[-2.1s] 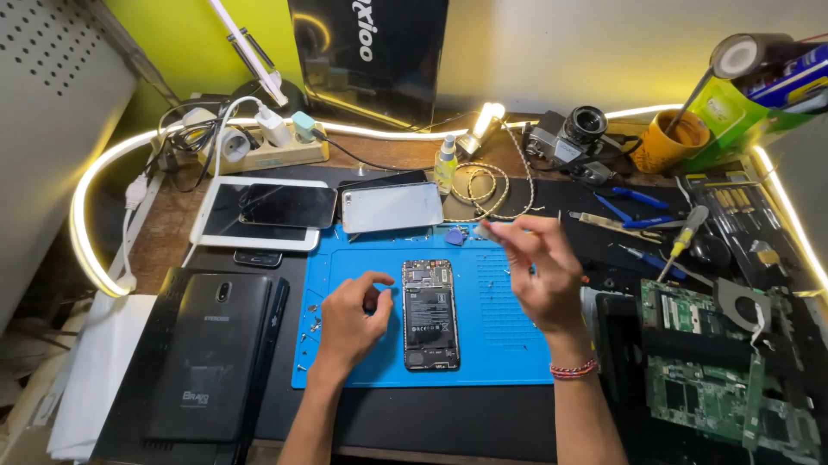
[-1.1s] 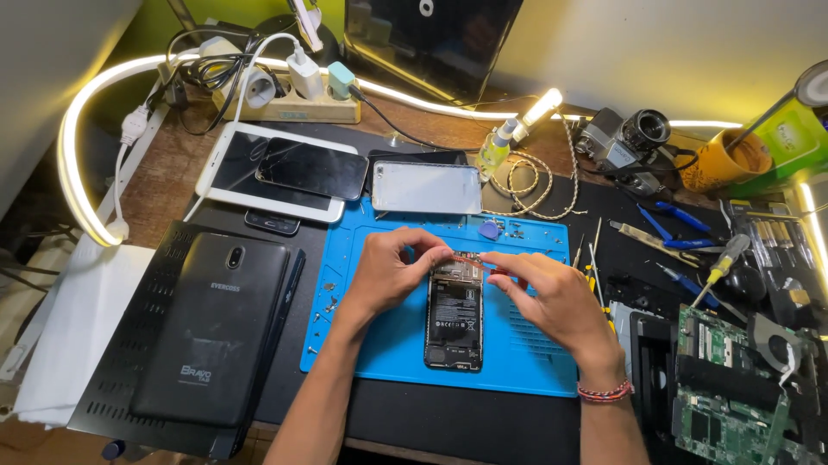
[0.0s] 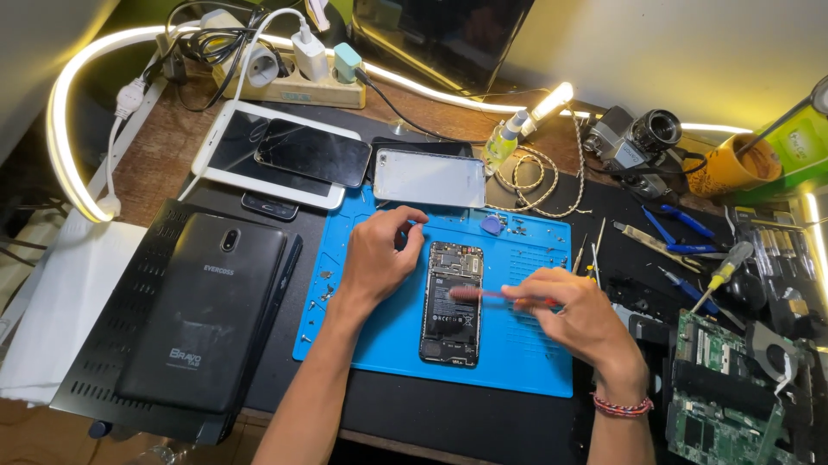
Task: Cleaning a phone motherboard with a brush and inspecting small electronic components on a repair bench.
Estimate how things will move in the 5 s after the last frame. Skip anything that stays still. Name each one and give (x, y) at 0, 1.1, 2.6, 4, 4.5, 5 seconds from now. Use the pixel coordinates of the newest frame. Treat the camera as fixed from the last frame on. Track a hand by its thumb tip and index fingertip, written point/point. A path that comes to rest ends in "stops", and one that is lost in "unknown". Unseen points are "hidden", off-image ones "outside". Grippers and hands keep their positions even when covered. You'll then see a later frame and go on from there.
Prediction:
red toothbrush: (510, 297) (483, 280) (493, 267) (494, 268) (515, 279) (520, 272)
left hand: (417, 226)/(428, 221) (418, 229)/(427, 225) (447, 255)/(432, 235) (459, 290)/(441, 219) stops
right hand: (515, 302)/(506, 305) (485, 283)/(479, 287) (498, 270)/(486, 265) (500, 272)/(487, 265) (517, 283)/(507, 273) (528, 277)/(517, 269)

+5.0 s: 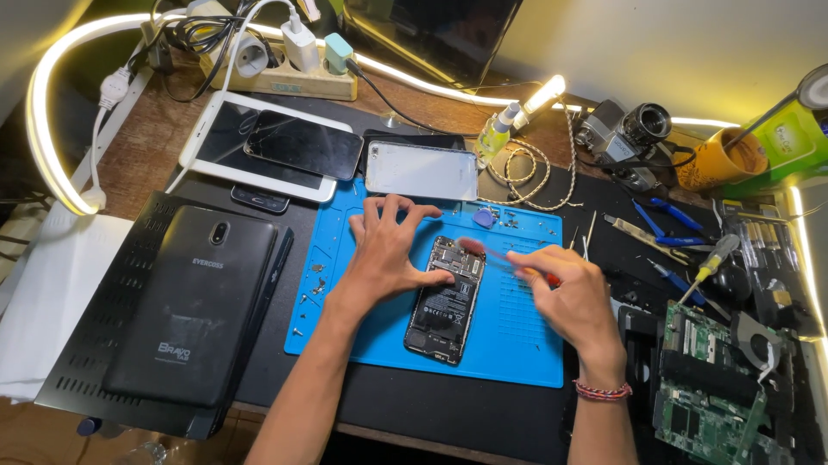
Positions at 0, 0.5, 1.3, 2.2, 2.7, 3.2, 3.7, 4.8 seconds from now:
red toothbrush: (512, 264) (520, 262) (536, 266) (484, 265) (491, 262) (499, 271) (505, 265) (487, 269)
left hand: (451, 281)/(436, 216) (450, 282)/(436, 223) (452, 282)/(435, 225) (451, 282)/(432, 204) (448, 280)/(431, 206) (402, 247)/(421, 213) (400, 236)/(416, 213) (400, 236)/(414, 217)
right hand: (520, 269)/(509, 260) (527, 271)/(516, 262) (545, 273)/(532, 268) (494, 265)/(479, 265) (496, 265)/(486, 259) (500, 276)/(492, 268) (505, 270)/(495, 258) (489, 269)/(480, 266)

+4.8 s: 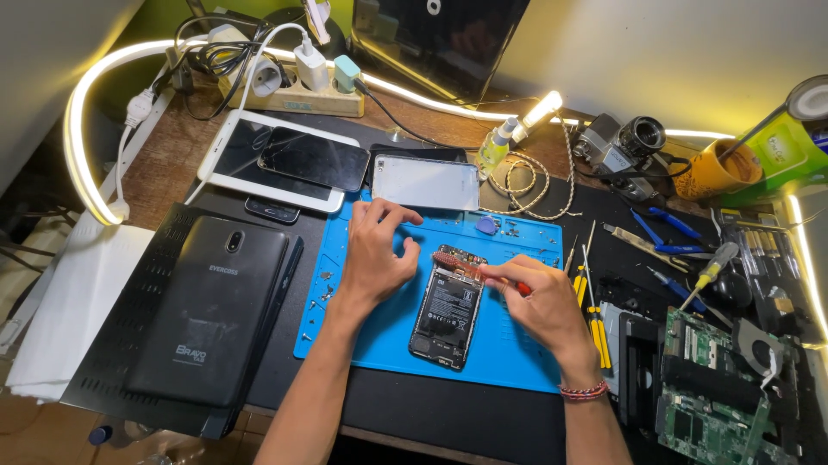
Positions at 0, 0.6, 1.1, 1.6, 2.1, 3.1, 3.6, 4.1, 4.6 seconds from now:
red toothbrush: (488, 275) (493, 268) (502, 262) (500, 266) (514, 269) (522, 277) (531, 279) (532, 276) (516, 273)
left hand: (405, 244)/(418, 226) (406, 243)/(419, 226) (420, 257)/(430, 234) (421, 256)/(429, 235) stops
right hand: (490, 275)/(482, 273) (495, 267)/(488, 264) (503, 264)/(495, 257) (502, 267)/(494, 263) (516, 272)/(509, 267) (527, 282)/(519, 273) (538, 287)/(528, 278) (536, 284)/(528, 277) (522, 278)/(513, 271)

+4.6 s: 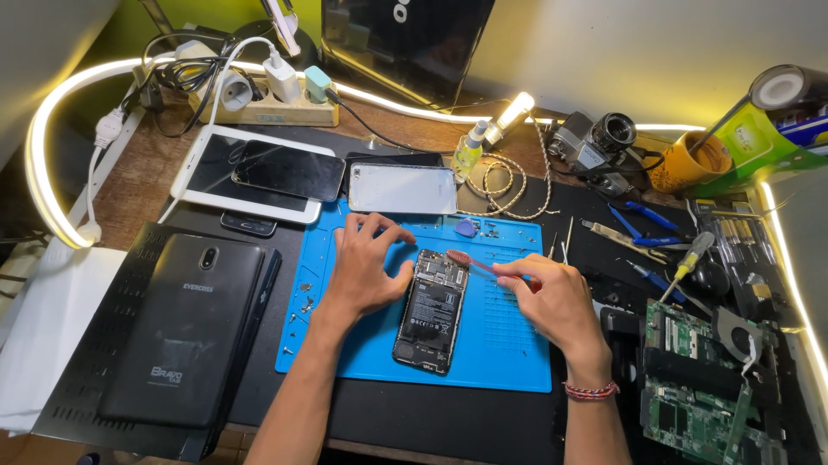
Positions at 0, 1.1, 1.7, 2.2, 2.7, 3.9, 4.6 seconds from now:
opened smartphone with exposed motherboard and battery: (431, 311) (441, 314) (450, 316) (458, 293) (454, 300) (459, 286) (455, 288)
red toothbrush: (498, 274) (565, 255) (587, 280) stops
left hand: (407, 264)/(411, 246) (472, 300)/(424, 231) (494, 299)/(432, 228) (468, 264)/(465, 252) (467, 269)/(465, 259) (475, 284)/(468, 233) (471, 279)/(465, 231)
right hand: (502, 278)/(493, 272) (579, 269)/(573, 258) (488, 273)/(491, 250) (488, 267)/(487, 238) (470, 269)/(466, 255) (492, 255)/(495, 228) (487, 267)/(489, 232)

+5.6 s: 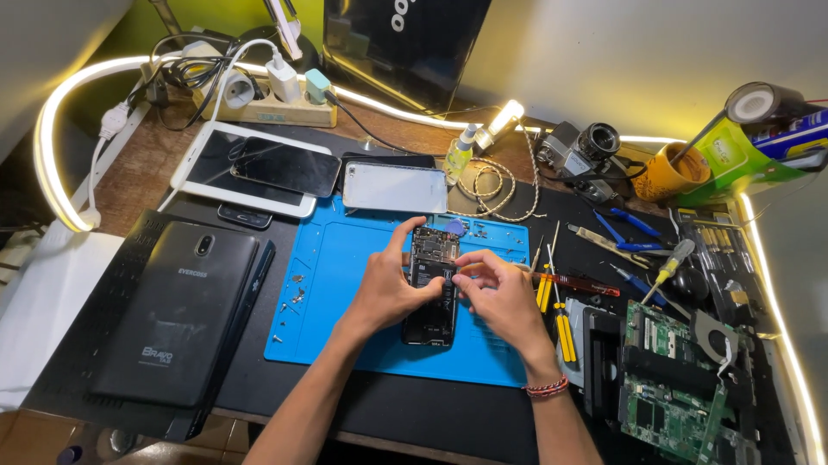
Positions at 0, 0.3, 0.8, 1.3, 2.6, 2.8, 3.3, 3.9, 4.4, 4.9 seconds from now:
left hand: (443, 279)/(429, 217) (442, 284)/(428, 219) (440, 285)/(431, 220) (440, 285)/(431, 222) (442, 293)/(439, 227) (442, 295)/(439, 229) (439, 289)/(435, 226) (439, 287)/(434, 225) (435, 267)/(437, 225) (423, 246)/(422, 213)
right hand: (454, 280)/(455, 262) (454, 279)/(453, 263) (456, 276)/(454, 263) (454, 279)/(456, 265) (458, 282)/(459, 274) (457, 283)/(460, 278) (457, 279)/(457, 269) (456, 278)/(457, 270) (456, 279)/(457, 273) (449, 279)/(456, 249)

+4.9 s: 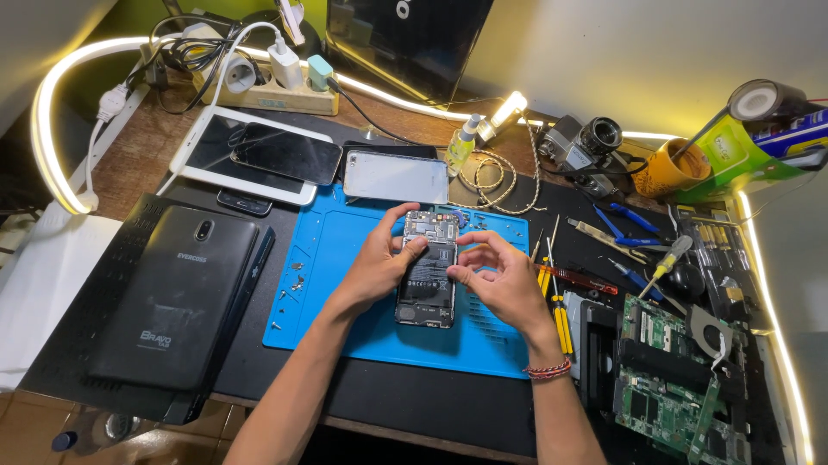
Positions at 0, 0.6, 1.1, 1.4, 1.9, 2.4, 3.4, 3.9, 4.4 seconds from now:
left hand: (426, 236)/(425, 203) (433, 234)/(418, 202) (433, 235)/(425, 201) (431, 239)/(425, 199) (430, 241)/(423, 199) (441, 253)/(437, 206) (437, 249)/(434, 205) (442, 256)/(440, 207) (437, 244)/(432, 199)
right hand: (451, 270)/(458, 240) (432, 275)/(449, 219) (454, 262)/(468, 230) (446, 269)/(453, 250) (446, 269)/(456, 249) (454, 266)/(460, 257) (452, 260)/(456, 253) (455, 261)/(460, 258) (462, 254)/(467, 249)

